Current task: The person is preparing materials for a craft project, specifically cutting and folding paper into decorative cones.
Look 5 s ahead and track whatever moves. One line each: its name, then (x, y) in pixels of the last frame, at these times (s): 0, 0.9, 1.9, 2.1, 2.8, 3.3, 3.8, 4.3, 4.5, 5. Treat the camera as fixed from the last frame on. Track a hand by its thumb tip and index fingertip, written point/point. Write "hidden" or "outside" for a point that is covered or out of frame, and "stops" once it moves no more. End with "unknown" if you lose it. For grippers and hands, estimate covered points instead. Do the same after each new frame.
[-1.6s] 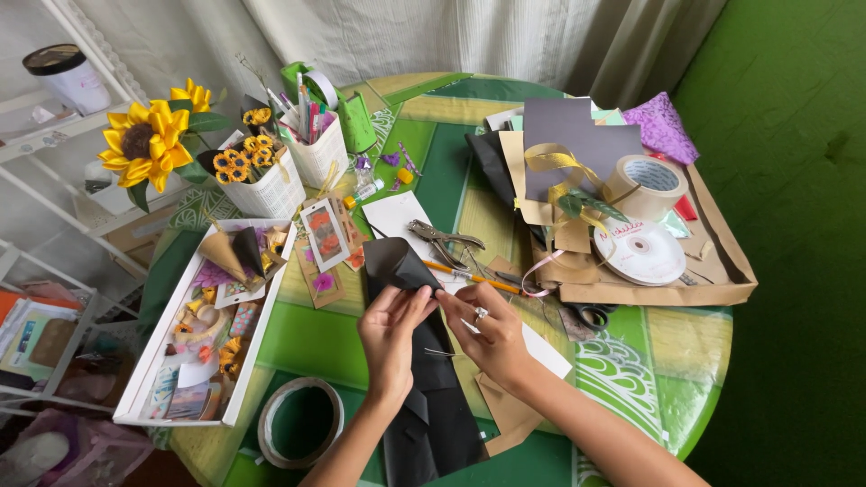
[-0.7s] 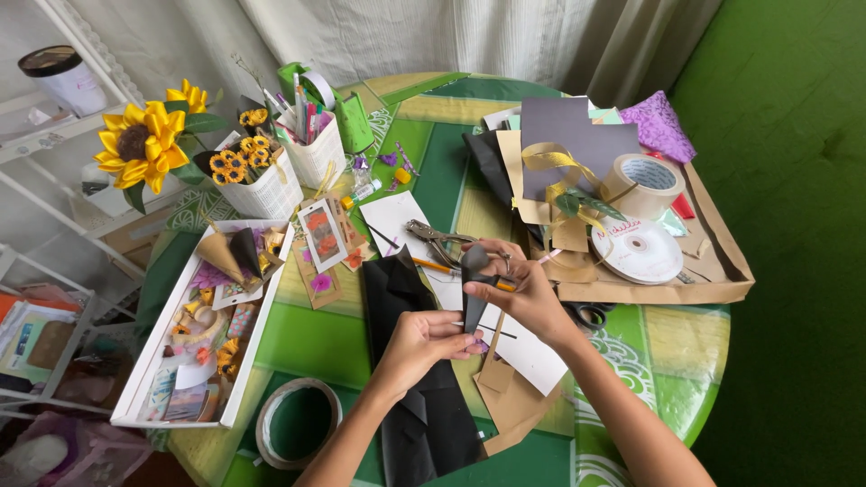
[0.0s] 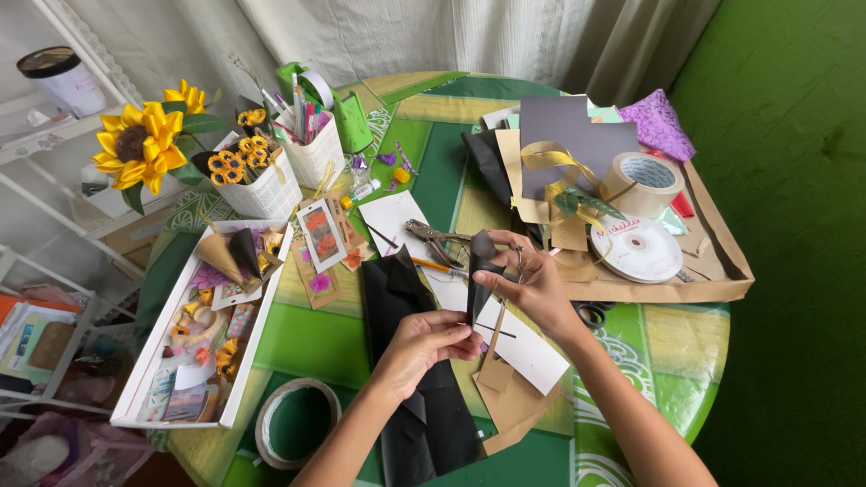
left hand: (471, 330)/(477, 321) (474, 326)/(477, 326) (477, 327)/(484, 329) (475, 325)/(489, 330) (478, 333)/(480, 322) (481, 333)/(488, 331) stops
right hand: (475, 278)/(483, 280) (478, 269)/(487, 274) (478, 277)/(488, 281) (479, 275)/(492, 279) (486, 262)/(493, 271) (485, 264)/(493, 274) (486, 261)/(496, 274) (486, 264)/(492, 272) (486, 265)/(490, 272) (480, 269)/(495, 275)

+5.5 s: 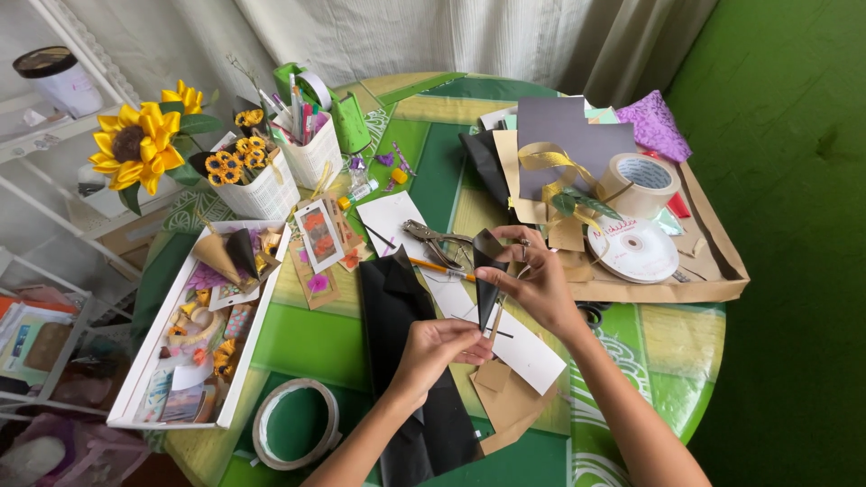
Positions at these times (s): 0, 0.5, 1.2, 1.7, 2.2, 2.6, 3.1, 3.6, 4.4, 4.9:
black paper cone: (487, 275) (488, 273) (473, 282) (472, 287) (475, 287) (466, 287) (473, 293) (471, 289) (441, 305) (441, 292)
left hand: (480, 335)/(488, 331) (486, 335)/(492, 335) (477, 326)/(486, 332) (476, 324)/(482, 332) (483, 324)/(483, 319) (465, 311)/(467, 309) (470, 319)/(473, 316) (448, 305)/(436, 273) (449, 319)/(443, 312) (431, 305)/(431, 299)
right hand: (479, 272)/(494, 277) (480, 272)/(490, 276) (469, 308)/(473, 283) (466, 293)/(473, 278) (458, 297)/(478, 257) (457, 310)/(469, 256) (462, 310)/(465, 303) (466, 315)/(471, 302) (461, 328)/(449, 285) (494, 274)/(486, 243)

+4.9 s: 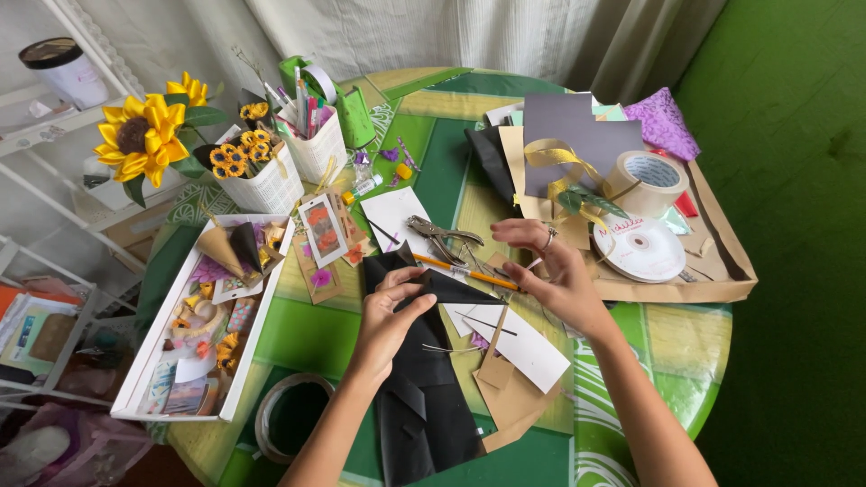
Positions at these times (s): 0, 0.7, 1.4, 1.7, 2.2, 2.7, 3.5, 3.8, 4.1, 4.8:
white double-sided tape roll: (296, 418) (296, 418) (296, 418) (332, 407) (452, 322) (447, 287) (472, 326) (452, 306) (454, 309) (485, 346)
left hand: (436, 301)/(436, 296) (433, 296)/(429, 292) (351, 422)/(289, 350) (356, 440)/(301, 352) (448, 345)/(454, 323) (492, 329)/(421, 238) (456, 331)/(483, 366) (442, 309)/(494, 334) (440, 312)/(494, 319) (511, 403)/(477, 288)
right hand: (500, 271)/(493, 239) (489, 278)/(480, 262) (557, 234)/(551, 236) (592, 219)/(575, 211) (490, 308)/(463, 286) (460, 330)/(467, 320) (490, 305)/(464, 269) (478, 319)/(472, 283) (479, 317)/(476, 296) (487, 291)/(489, 289)

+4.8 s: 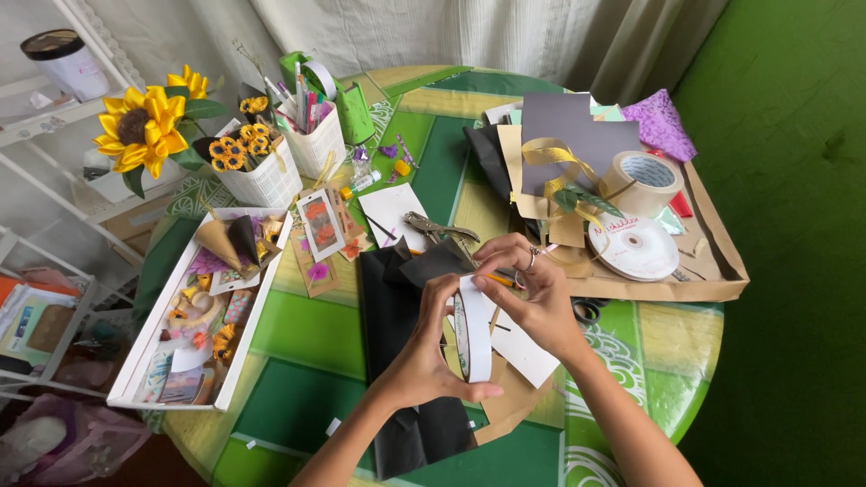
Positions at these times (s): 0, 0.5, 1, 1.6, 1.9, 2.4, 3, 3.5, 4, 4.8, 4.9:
white double-sided tape roll: (470, 331) (438, 302) (468, 326) (468, 324) (467, 325) (464, 329) (482, 363) (493, 383) stops
black-handled scissors: (583, 310) (583, 310) (583, 310) (554, 320) (546, 312) (581, 303) (592, 346) stops
left hand: (498, 392)/(467, 279) (464, 346)/(437, 260) (486, 384)/(466, 278) (489, 377)/(464, 275) (485, 379)/(459, 277) (487, 380)/(467, 278) (486, 423)/(494, 307) (491, 447)/(512, 323) stops
right hand: (477, 282)/(479, 280) (550, 255)/(539, 248) (585, 317)/(592, 302) (573, 332)/(588, 323) (572, 327)/(569, 308) (615, 341)/(599, 286) (652, 385)/(617, 354) (644, 377)/(607, 362) (642, 369)/(608, 356) (637, 381)/(604, 351) (637, 383)/(603, 353)

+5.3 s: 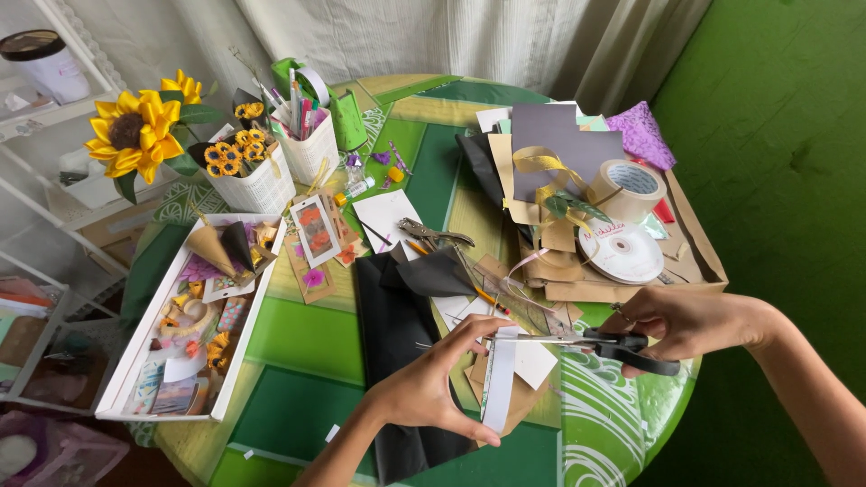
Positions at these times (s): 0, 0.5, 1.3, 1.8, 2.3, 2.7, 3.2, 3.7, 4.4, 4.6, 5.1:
black paper cone: (436, 273) (436, 273) (436, 273) (436, 273) (436, 273) (436, 273) (436, 273) (436, 273) (446, 257) (468, 276) (500, 313)
white double-sided tape roll: (498, 383) (498, 382) (498, 383) (487, 373) (322, 396) (293, 372) (283, 375) stops
black-handled scissors: (589, 342) (587, 340) (585, 336) (584, 333) (619, 334) (607, 322) (626, 331) stops
small white piece of tape: hidden hidden (503, 331) (474, 287) (328, 320) (325, 305) (463, 344) (466, 342) hidden hidden hidden
left hand: (495, 444)/(513, 327) (492, 444)/(510, 320) (493, 444)/(510, 326) (487, 426)/(471, 283) (325, 449)/(320, 315) (325, 425)/(325, 293) (426, 377)/(470, 346) (404, 321)/(390, 279) (412, 313)/(399, 282) (456, 323)/(437, 278) (494, 329)/(501, 302)
right hand: (631, 366)/(598, 357) (630, 364)/(596, 353) (620, 361)/(597, 356) (624, 358)/(589, 335) (653, 362)/(640, 329) (637, 345)/(630, 319) (477, 351)/(470, 325) (466, 356)/(467, 355) (452, 280)/(480, 242) (468, 314)/(505, 270) (546, 342)/(566, 307)

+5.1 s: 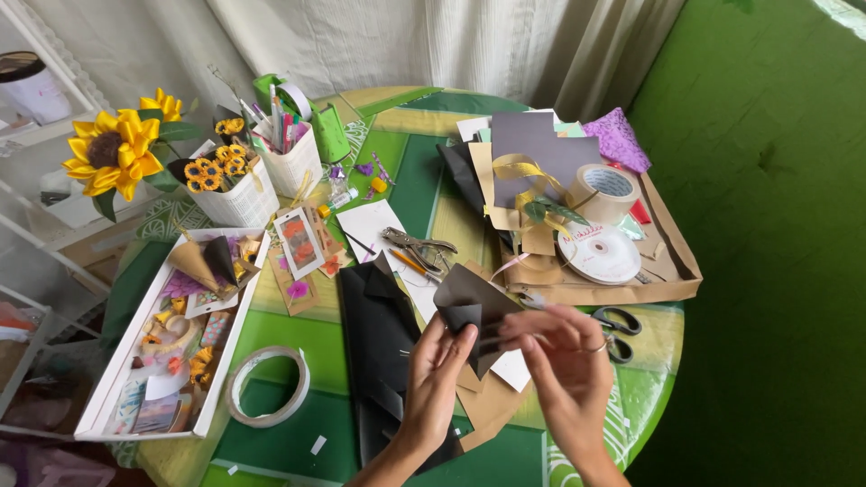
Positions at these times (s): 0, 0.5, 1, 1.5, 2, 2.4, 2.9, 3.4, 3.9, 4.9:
black paper cone: (474, 314) (480, 329) (485, 337) (490, 364) (490, 403) (497, 385) (487, 300) (514, 319) (517, 316) (511, 308)
small white piece of tape: hidden (492, 329) (502, 340) (513, 352) (526, 367) (525, 330) hidden hidden hidden hidden
left hand: (474, 332)/(481, 305) (477, 338)/(494, 322) (483, 348)/(496, 331) (494, 359)/(487, 362) (495, 361)/(501, 369) (499, 345)/(509, 342) (498, 341)/(489, 290) (505, 344)/(507, 354) (498, 376)/(510, 387) (495, 356)/(493, 365)
right hand: (523, 341)/(540, 307) (506, 340)/(508, 336) (489, 336)/(508, 299) (510, 357)/(514, 300) (539, 369)/(536, 372) (519, 359)/(532, 336) (512, 302)/(542, 274) (494, 318)/(513, 221) (498, 305)/(526, 215) (497, 319)/(528, 221)

